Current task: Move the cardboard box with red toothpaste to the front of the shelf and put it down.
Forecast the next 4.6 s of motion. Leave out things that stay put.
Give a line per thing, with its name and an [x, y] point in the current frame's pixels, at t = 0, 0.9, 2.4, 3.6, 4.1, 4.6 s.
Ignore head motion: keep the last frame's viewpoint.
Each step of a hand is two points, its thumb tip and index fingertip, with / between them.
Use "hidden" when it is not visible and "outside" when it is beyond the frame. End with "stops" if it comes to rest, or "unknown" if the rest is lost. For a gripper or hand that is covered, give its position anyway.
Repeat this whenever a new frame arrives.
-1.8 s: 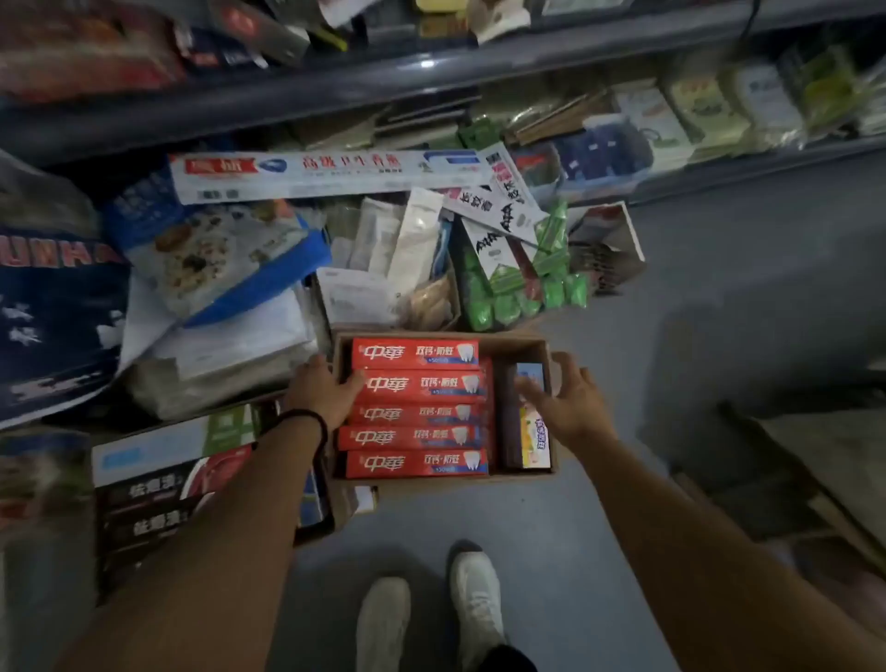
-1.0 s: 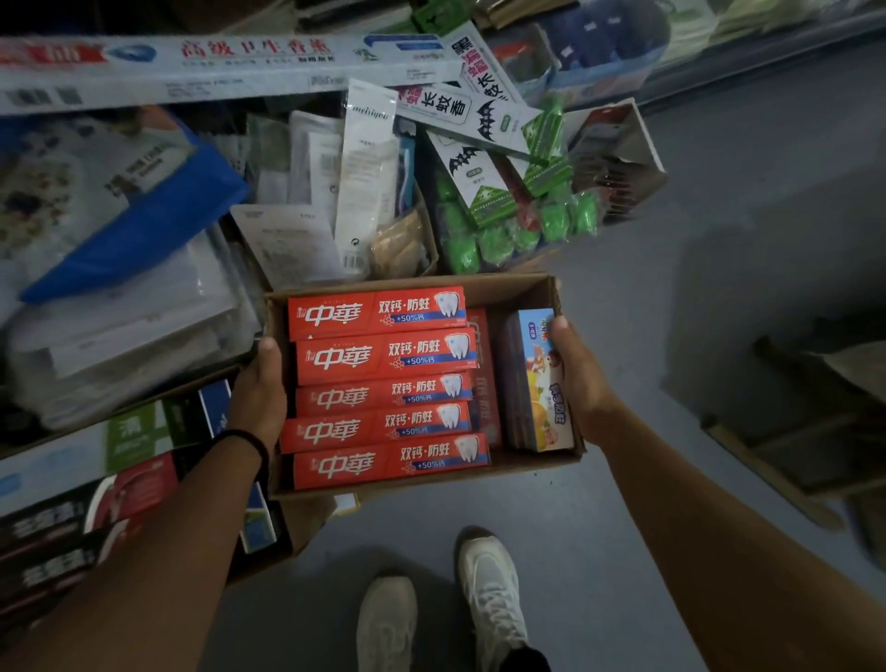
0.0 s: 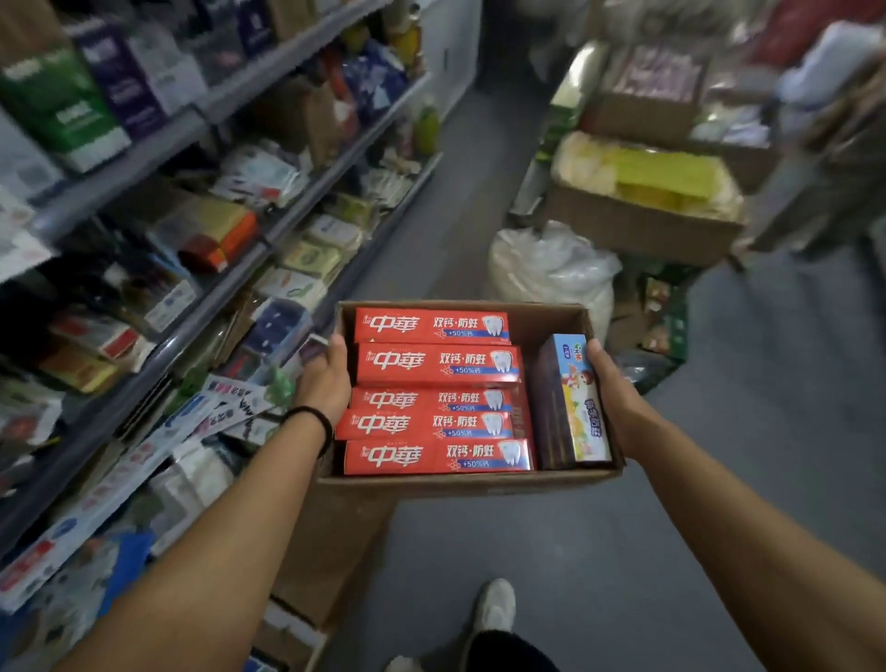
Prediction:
cardboard box of red toothpaste: [471, 394] outside hidden hidden outside outside
red toothpaste carton: [432, 326] outside hidden hidden outside outside
red toothpaste carton: [439, 363] outside hidden hidden outside outside
left hand: [335, 328]/[347, 355] outside unknown
right hand: [588, 347]/[562, 384] outside unknown

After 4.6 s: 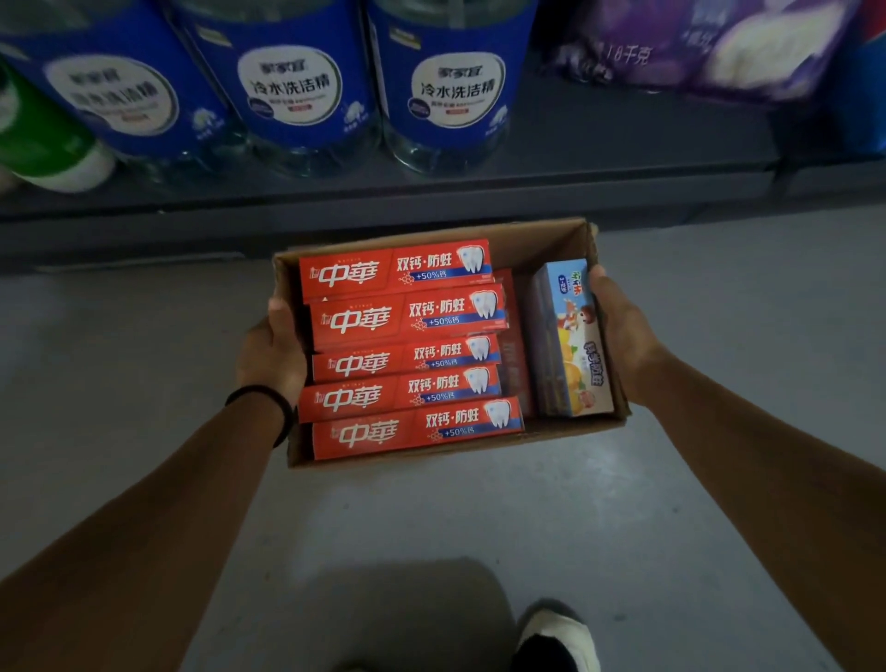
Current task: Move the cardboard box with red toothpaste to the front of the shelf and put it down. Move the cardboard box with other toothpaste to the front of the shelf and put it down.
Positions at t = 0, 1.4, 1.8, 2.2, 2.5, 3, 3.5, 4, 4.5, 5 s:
cardboard box of red toothpaste: [446, 342] [456, 411] stops

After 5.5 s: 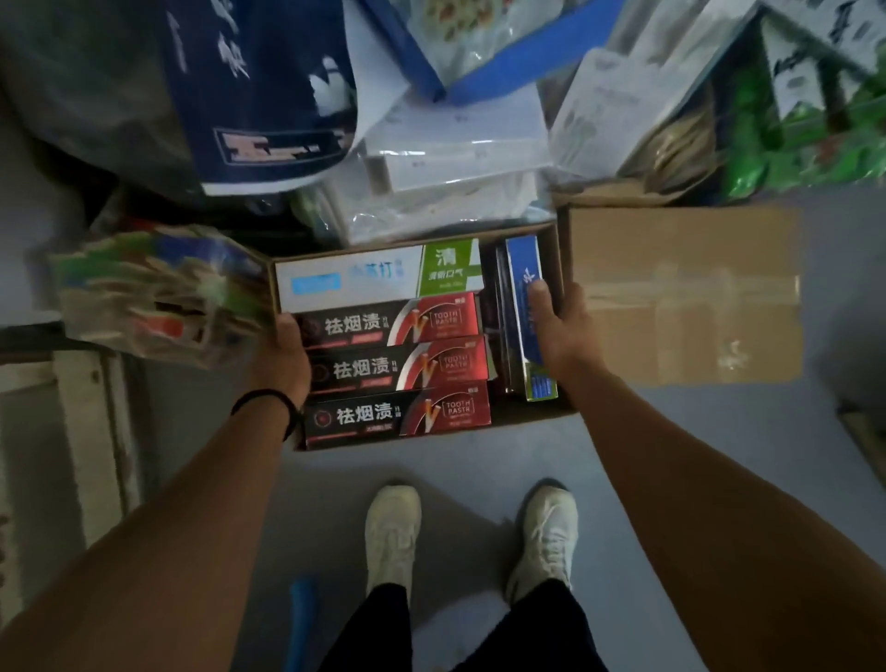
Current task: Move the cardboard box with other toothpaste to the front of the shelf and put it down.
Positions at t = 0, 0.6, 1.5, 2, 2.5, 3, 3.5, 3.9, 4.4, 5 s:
cardboard box of assorted toothpaste: [422, 337] [431, 339] outside hidden hidden hidden hidden hidden hidden hidden
left hand: [286, 311]/[293, 318] [297, 309]/[346, 320] unknown
right hand: [538, 274]/[549, 291] [553, 278]/[514, 298] unknown

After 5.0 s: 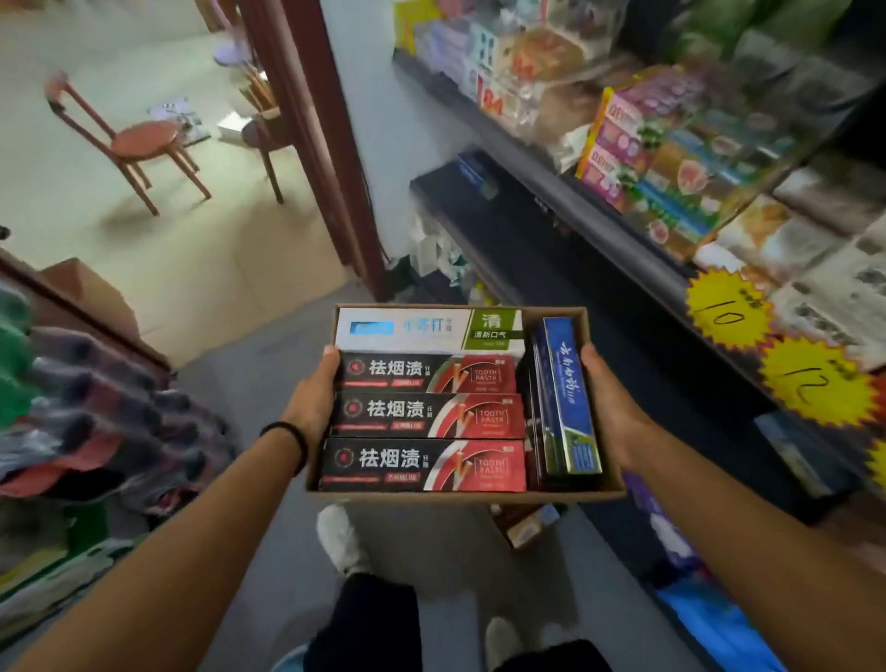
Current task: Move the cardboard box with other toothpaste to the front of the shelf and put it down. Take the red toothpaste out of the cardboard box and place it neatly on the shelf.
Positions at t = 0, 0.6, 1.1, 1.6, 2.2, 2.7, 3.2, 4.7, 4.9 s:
cardboard box of assorted toothpaste: [462, 403] [409, 326] [422, 353] [441, 372] stops
left hand: [333, 343]/[366, 382] [377, 261]/[380, 283] [409, 302]/[412, 322] [433, 326]/[434, 340] [440, 328]/[440, 343] [448, 371]/[463, 359] [472, 411]/[495, 396] [496, 469]/[518, 451] [493, 467]/[514, 449]
right hand: [579, 347]/[536, 373] [478, 350]/[455, 350] [469, 377]/[458, 376] [475, 395]/[470, 396] [482, 402]/[476, 401] [461, 395]/[481, 392] [479, 427]/[509, 425] [498, 474]/[519, 454] [495, 474]/[515, 453]

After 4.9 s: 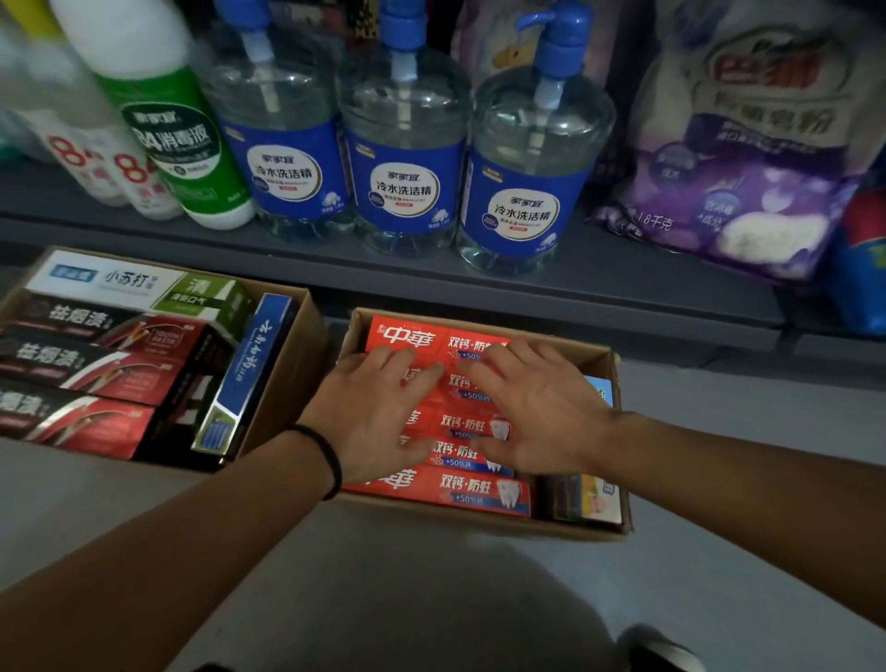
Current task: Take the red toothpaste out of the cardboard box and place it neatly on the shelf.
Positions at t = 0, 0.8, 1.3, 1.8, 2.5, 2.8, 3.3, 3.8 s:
red toothpaste carton: [440, 341] [440, 341] [454, 347] [443, 349] [578, 330] [566, 316] [559, 309] [626, 212]
red toothpaste carton: [450, 382] [450, 382] [450, 382] [450, 382] [450, 349] [448, 350] [447, 364] [476, 308]
left hand: [447, 431]/[445, 348] [432, 402]/[432, 331] [450, 386]/[464, 324] [411, 383]/[425, 315] [427, 379]/[437, 331] [435, 374]/[452, 326] [431, 383]/[441, 337] [457, 325]/[460, 257]
right hand: [462, 440]/[454, 356] [487, 417]/[484, 353] [486, 416]/[487, 343] [479, 415]/[475, 349] [623, 365]/[645, 311] [604, 360]/[631, 301] [598, 353]/[622, 299] [716, 291]/[746, 203]

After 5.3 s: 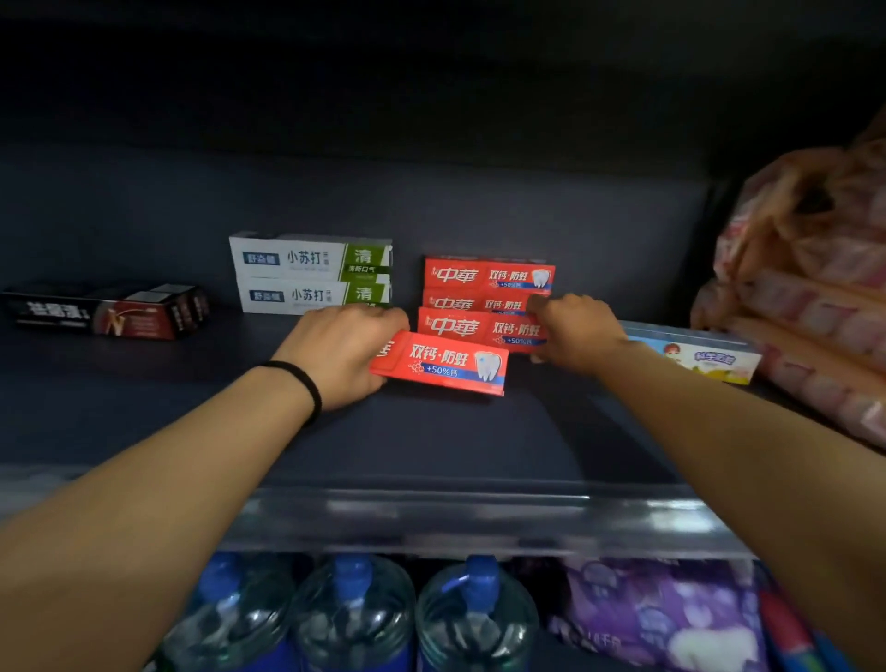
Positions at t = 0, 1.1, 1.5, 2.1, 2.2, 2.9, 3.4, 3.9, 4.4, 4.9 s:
red toothpaste carton: [483, 330] [471, 312] [499, 305] stops
red toothpaste carton: [432, 362] [426, 342] [444, 345] [484, 356] [488, 355] [499, 353] [487, 329] stops
left hand: [395, 362]/[401, 329] [393, 350]/[400, 316] [388, 365]/[399, 322] [434, 376]/[441, 293] [427, 367]/[430, 293] [436, 349]/[443, 320] [430, 323]/[440, 298] [431, 317]/[439, 290] [435, 321]/[441, 292] [438, 318]/[440, 293]
right hand: [532, 357]/[533, 309] [508, 318]/[502, 287] [521, 355]/[503, 319] [560, 364]/[548, 335] [570, 364]/[559, 336] [565, 360]/[564, 330] [541, 333]/[538, 309] [538, 329]/[530, 299] stops

